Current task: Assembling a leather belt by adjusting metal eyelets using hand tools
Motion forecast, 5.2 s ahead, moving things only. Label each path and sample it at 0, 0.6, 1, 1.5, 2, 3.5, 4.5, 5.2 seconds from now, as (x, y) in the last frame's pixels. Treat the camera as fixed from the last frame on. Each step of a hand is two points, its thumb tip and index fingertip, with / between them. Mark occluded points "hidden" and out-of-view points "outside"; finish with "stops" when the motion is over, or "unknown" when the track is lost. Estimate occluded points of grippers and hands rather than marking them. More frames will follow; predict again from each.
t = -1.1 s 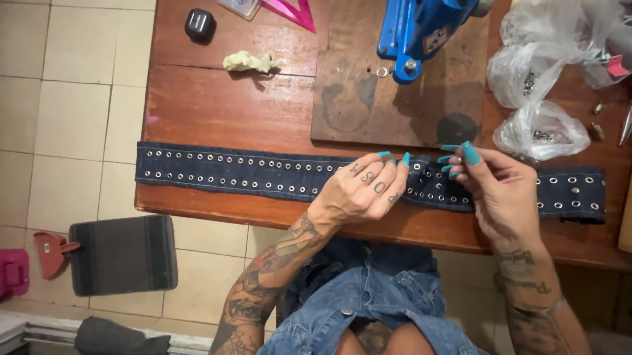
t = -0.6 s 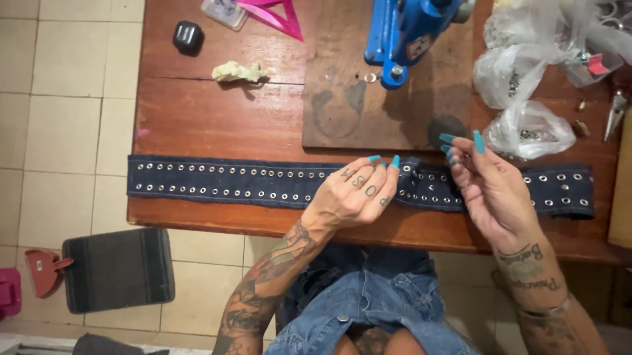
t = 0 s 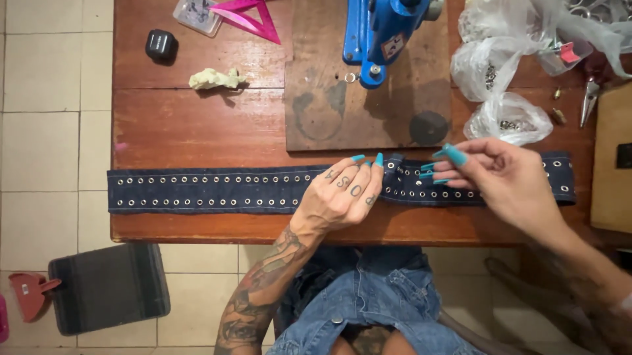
dark blue denim belt with metal eyelets: (346, 187) (342, 188) (341, 188) (332, 189) (336, 186) (340, 197) (336, 199) (333, 128)
left hand: (379, 168)/(379, 165) (377, 171)/(377, 167) (377, 171)/(376, 168) (374, 181)/(377, 167) (379, 185)/(381, 175) (373, 202)/(384, 193) (357, 214)/(371, 202) (366, 138)/(371, 118)
right hand: (455, 159)/(445, 156) (448, 151)/(441, 143) (443, 142)/(434, 158) (402, 155)/(406, 184) (395, 162)/(406, 187) (387, 181)/(409, 205) (373, 188)/(391, 207) (404, 101)/(386, 119)

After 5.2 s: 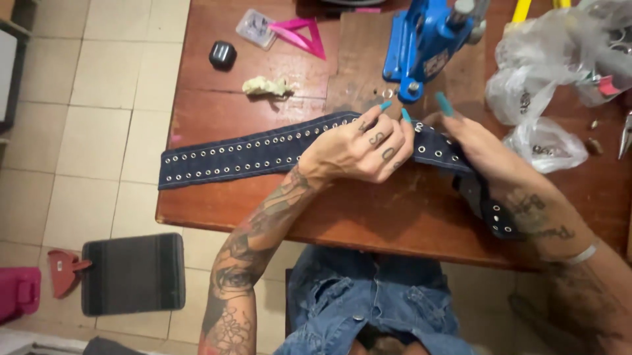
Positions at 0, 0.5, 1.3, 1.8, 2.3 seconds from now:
dark blue denim belt with metal eyelets: (370, 133) (378, 122) (377, 87) (377, 94) (386, 95)
left hand: (402, 141)/(408, 125) (384, 135)/(383, 74) (372, 65)/(353, 65) (371, 74)/(354, 66) (382, 80)/(394, 44)
right hand: (438, 114)/(419, 131) (441, 105)/(420, 100) (440, 76)/(433, 79) (430, 81)/(432, 77) (430, 83)/(433, 72)

